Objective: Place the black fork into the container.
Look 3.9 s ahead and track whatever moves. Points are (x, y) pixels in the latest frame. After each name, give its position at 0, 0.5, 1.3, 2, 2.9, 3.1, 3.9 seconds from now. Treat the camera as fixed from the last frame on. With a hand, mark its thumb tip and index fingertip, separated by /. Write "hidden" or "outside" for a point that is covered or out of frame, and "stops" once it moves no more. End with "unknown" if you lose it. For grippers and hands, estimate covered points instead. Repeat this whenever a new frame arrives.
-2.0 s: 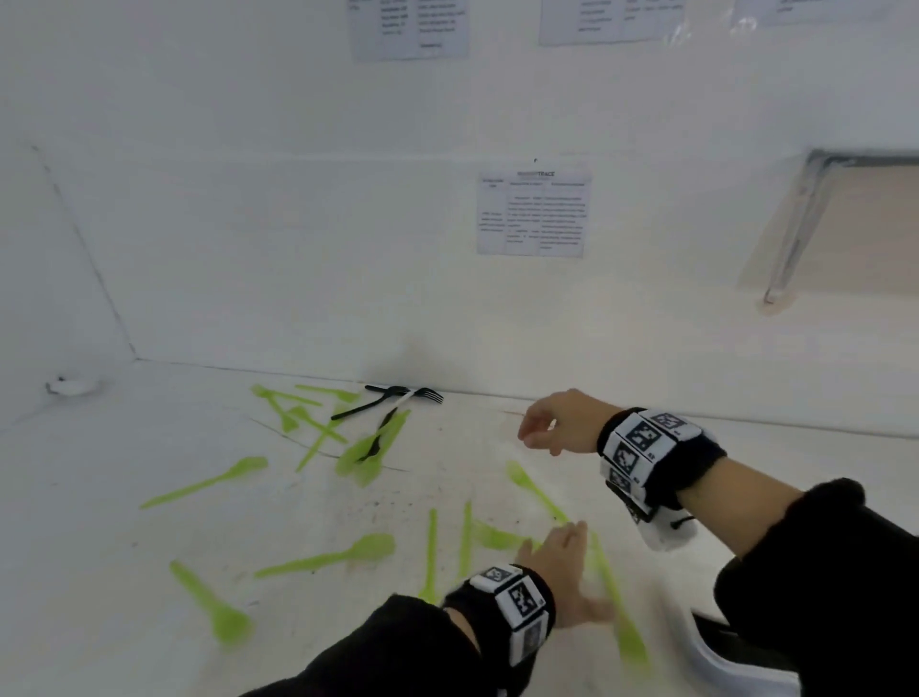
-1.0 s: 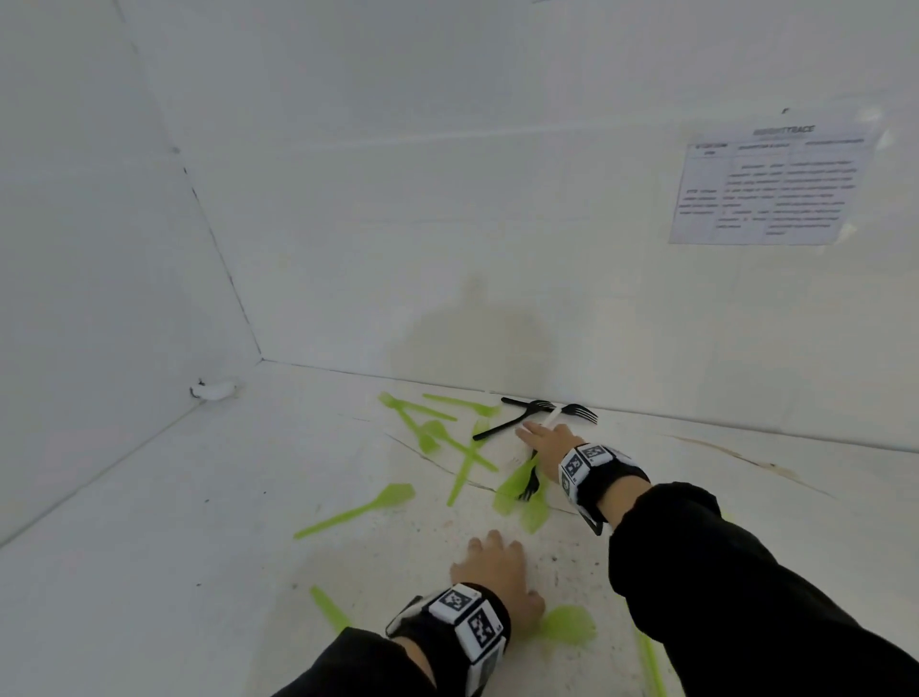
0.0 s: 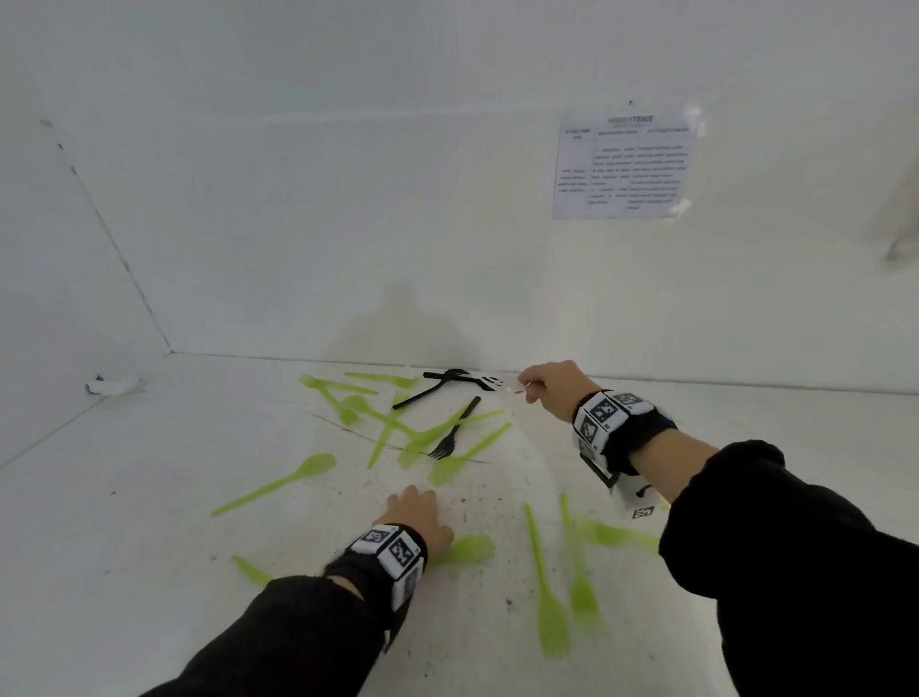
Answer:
white plastic fork: (505, 387) (760, 449) (888, 574) (881, 606) (897, 609) (893, 608) (862, 608)
left hand: (446, 524)/(430, 504) (808, 614)/(732, 500) outside/(796, 516) outside/(793, 513) outside/(794, 515) outside/(801, 514) outside/(796, 512)
right hand: (536, 381)/(518, 380) (816, 476)/(802, 472) outside outside outside outside outside/(906, 611)

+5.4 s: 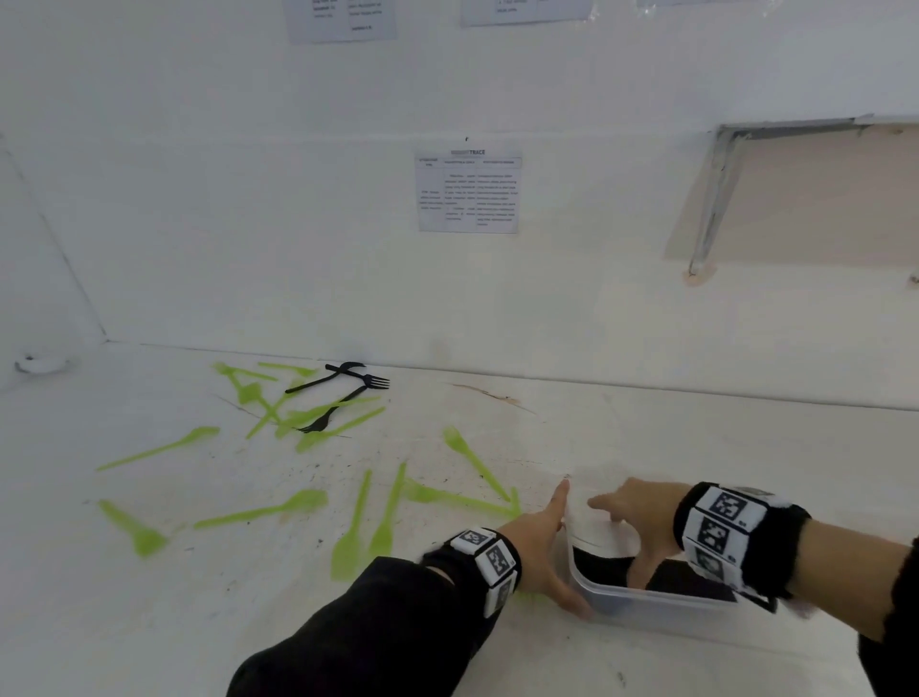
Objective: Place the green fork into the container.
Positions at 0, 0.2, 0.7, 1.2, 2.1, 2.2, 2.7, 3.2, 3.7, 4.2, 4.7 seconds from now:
black plastic fork: (333, 410) (333, 410) (333, 410) (333, 410) (324, 420) (327, 399) (363, 362) (371, 315) (400, 341) (424, 385) (400, 431)
black plastic fork: (322, 379) (322, 379) (322, 379) (322, 379) (339, 372) (340, 379) (324, 349) (331, 356) (362, 399) (384, 431) (388, 446)
black plastic fork: (358, 375) (358, 375) (358, 375) (358, 375) (358, 375) (358, 375) (358, 380) (361, 393) (368, 414) (394, 436) (394, 450)
left hand: (589, 611)/(557, 473) (583, 589)/(550, 466) (340, 458)/(349, 443) (296, 386)/(307, 380) (312, 381)/(326, 377) (308, 382)/(323, 376) (309, 353)/(310, 356) (316, 361)/(324, 369) (353, 409)/(368, 405) (391, 440)/(394, 425) (397, 456)/(398, 438)
right hand: (621, 575)/(588, 503) (575, 499)/(570, 483) (378, 414)/(374, 419) (339, 395)/(339, 393) (333, 411)/(338, 413) (341, 397)/(341, 402) (365, 371)/(374, 372) (355, 337)/(352, 337) (382, 361)/(395, 354) (394, 392)/(407, 382) (387, 425)/(396, 415)

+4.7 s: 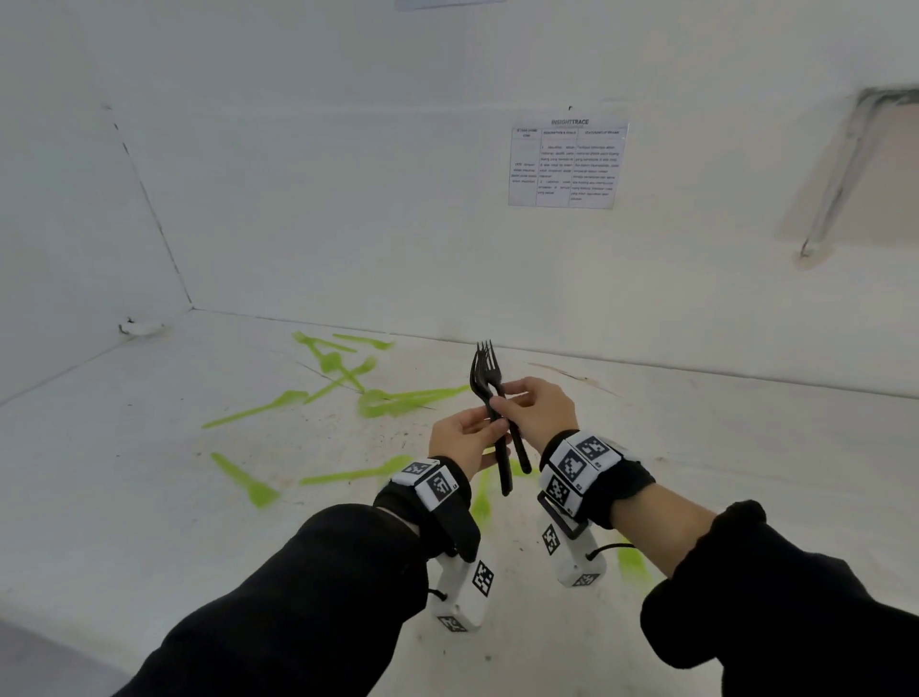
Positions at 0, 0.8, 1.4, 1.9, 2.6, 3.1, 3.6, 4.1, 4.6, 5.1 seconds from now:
black plastic fork: (504, 402) (463, 419) (421, 393) (405, 400) (419, 412) (441, 413) (422, 409) (409, 413) (390, 417) (378, 416)
black plastic fork: (492, 417) (463, 419) (423, 394) (408, 401) (422, 413) (444, 415) (425, 411) (413, 415) (395, 418) (384, 418)
black plastic fork: (494, 421) (467, 423) (429, 396) (415, 403) (429, 415) (450, 417) (431, 413) (421, 417) (403, 421) (392, 420)
green plastic fork: (514, 458) (514, 458) (514, 458) (495, 436) (574, 513) (460, 373) (432, 371) (422, 372) (387, 379) (372, 398)
green plastic fork: hidden hidden (621, 558) (621, 558) (621, 558) (465, 412) (447, 406) (430, 425) (411, 422) (399, 421)
left hand: (503, 426)/(501, 410) (476, 421)/(479, 415) (423, 412)/(436, 405) (409, 416)/(422, 410) (423, 420)/(438, 420) (449, 412)/(462, 412) (430, 414)/(447, 408) (416, 413)/(434, 411) (406, 418)/(413, 416) (397, 417)/(400, 413)
right hand: (492, 396)/(497, 387) (473, 412)/(464, 411) (595, 479)/(603, 480) (542, 454)/(544, 453) (605, 525)/(591, 514) (460, 400)/(460, 401) (426, 399)/(438, 405) (417, 393)/(426, 395) (408, 396)/(396, 392) (409, 418)/(423, 397)

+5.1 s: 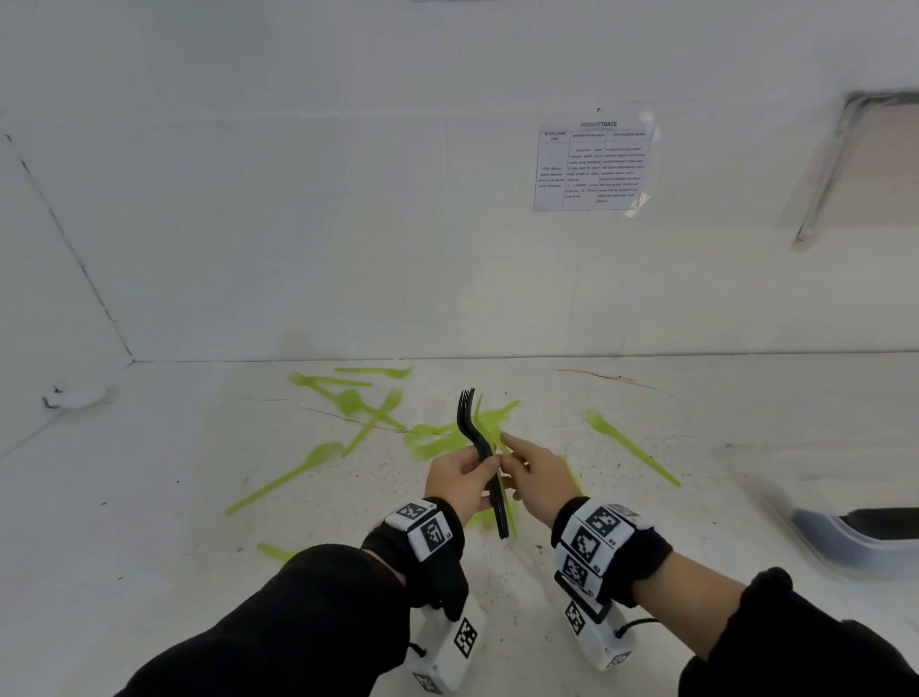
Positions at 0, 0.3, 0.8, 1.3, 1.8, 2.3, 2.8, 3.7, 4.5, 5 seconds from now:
black plastic fork: (485, 460) (494, 454) (530, 448) (518, 450) (521, 462) (482, 457) (462, 454) (449, 454) (429, 452) (402, 465)
black plastic fork: (484, 460) (492, 454) (528, 449) (517, 450) (519, 462) (480, 457) (460, 454) (448, 455) (428, 452) (400, 465)
black plastic fork: (487, 460) (495, 454) (531, 448) (520, 450) (522, 462) (483, 456) (463, 454) (450, 454) (430, 452) (403, 465)
green plastic fork: (498, 443) (511, 435) (538, 446) (529, 449) hidden hidden hidden hidden hidden hidden
green plastic fork: (492, 460) (502, 454) (532, 449) (521, 450) hidden hidden hidden hidden hidden hidden
green plastic fork: (630, 447) (630, 447) (630, 447) (611, 431) (540, 458) (498, 453) hidden hidden hidden hidden
green plastic fork: (575, 534) (575, 534) (575, 534) (575, 534) (575, 534) (575, 534) (533, 489) (463, 451) (435, 452) hidden
green plastic fork: (603, 511) (603, 511) (603, 511) (603, 511) (603, 511) (603, 511) (603, 511) (484, 407) (441, 436) (408, 466)
left hand: (498, 456)/(505, 452) (507, 451)/(515, 444) (543, 446)/(551, 443) (531, 452)/(538, 446) (541, 455)/(548, 449) (499, 456)/(504, 454) (478, 455)/(483, 447) (468, 451)/(477, 446) (443, 451)/(450, 444) (417, 461)/(426, 453)
right hand: (506, 454)/(505, 427) (526, 441)/(517, 430) (542, 438)/(525, 428) (617, 438)/(623, 433) (524, 454)/(519, 449) (508, 446)/(488, 441) (567, 448)/(550, 462) (459, 447)/(466, 436) (448, 438)/(441, 453) (422, 449)/(414, 442)

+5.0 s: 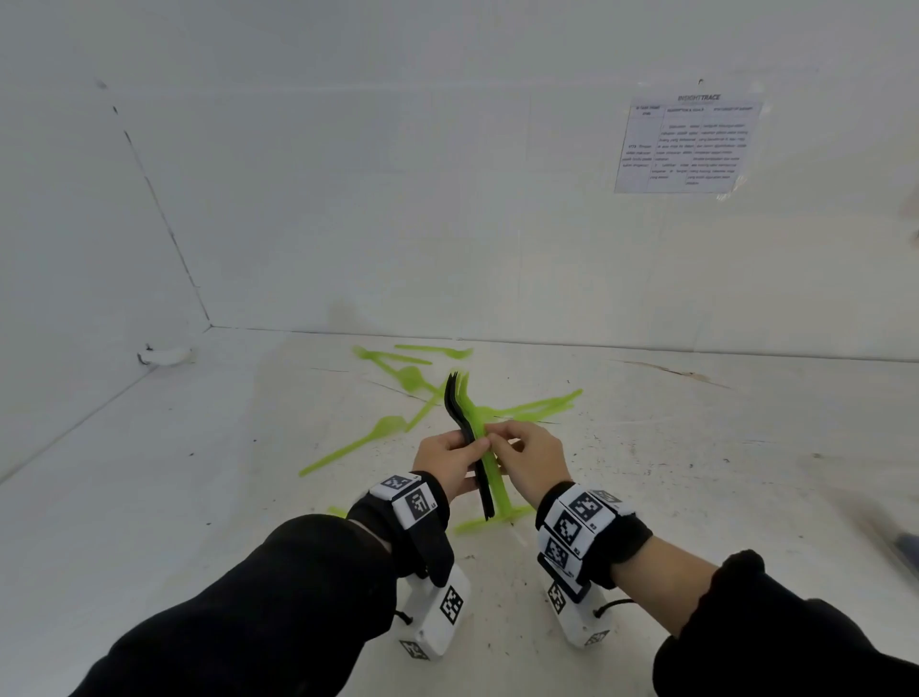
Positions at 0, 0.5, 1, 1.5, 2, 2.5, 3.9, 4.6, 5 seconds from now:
black plastic fork: (471, 444) (440, 444) (377, 451) (368, 463) (497, 477) (487, 452) (378, 451) (378, 447) (428, 449)
black plastic fork: (470, 444) (438, 444) (375, 451) (366, 463) (495, 477) (485, 452) (376, 451) (377, 447) (427, 449)
black plastic fork: (472, 444) (441, 444) (378, 451) (369, 462) (498, 476) (488, 451) (379, 451) (380, 447) (430, 449)
green plastic fork: (487, 446) (450, 450) hidden hidden hidden hidden hidden hidden hidden
green plastic fork: (485, 522) (486, 514) (469, 435) (442, 431) (482, 434) (472, 455) (414, 468) hidden hidden
green plastic fork: (387, 520) (387, 520) (387, 520) (430, 436) (545, 435) (541, 387) (384, 441) hidden hidden
green plastic fork: (353, 446) (353, 446) (353, 446) (353, 446) (353, 446) (353, 446) (353, 446) (413, 431) (496, 379)
left hand: (487, 441)/(495, 435) (459, 446)/(460, 439) (397, 449)/(396, 439) (391, 462)/(389, 451) (521, 472)/(531, 468) (501, 454)/(518, 452) (401, 443)/(406, 440) (408, 438)/(405, 434) (458, 440)/(456, 433)
right hand: (492, 430)/(483, 423) (483, 485)/(498, 490) (471, 466)/(479, 441) (473, 459)/(468, 463) (527, 439)/(510, 424) (498, 428)/(502, 420) (414, 415)/(400, 422) (407, 417)/(417, 426) (492, 384)/(489, 320)

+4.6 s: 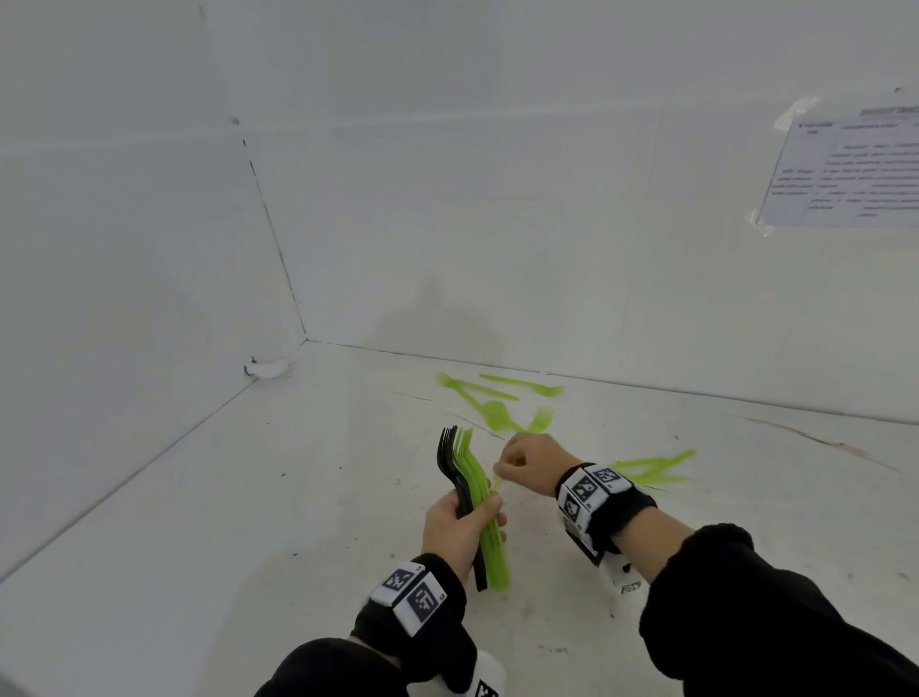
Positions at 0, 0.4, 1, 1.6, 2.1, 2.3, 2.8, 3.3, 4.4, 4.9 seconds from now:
black plastic fork: (465, 503) (520, 514) (613, 531) (651, 540) (634, 531) (625, 535) (585, 520) (572, 512) (610, 522) (630, 528)
black plastic fork: (464, 503) (518, 514) (612, 531) (649, 540) (632, 531) (623, 535) (584, 519) (571, 512) (608, 522) (628, 528)
black plastic fork: (467, 503) (521, 514) (615, 532) (653, 540) (636, 531) (627, 535) (587, 520) (574, 512) (611, 522) (632, 528)
green plastic fork: (498, 479) (598, 438) (656, 515) (672, 537) (648, 536) (634, 542) (593, 524) hidden hidden hidden
green plastic fork: (649, 463) (649, 463) (649, 463) (649, 463) (649, 463) (649, 463) (649, 463) (630, 470) (685, 527) (719, 567)
green plastic fork: (661, 469) (661, 469) (661, 469) (661, 469) (661, 469) (661, 469) (661, 469) (642, 474) (701, 459) (752, 473)
left hand: (497, 497)/(495, 492) (554, 509)/(551, 499) (648, 528)/(647, 520) (680, 535)/(691, 537) (663, 530)/(679, 522) (647, 526)/(667, 522) (602, 514)/(618, 512) (585, 506)/(599, 501) (638, 511)/(644, 502) (652, 521)/(665, 514)
right hand: (494, 467)/(504, 476) (595, 445)/(597, 375) (649, 485)/(666, 452) (671, 508)/(678, 492) (645, 504)/(655, 492) (628, 509)/(639, 495) (654, 480)/(624, 471) (636, 462)/(625, 459) (632, 491)/(638, 482) (653, 507)/(661, 497)

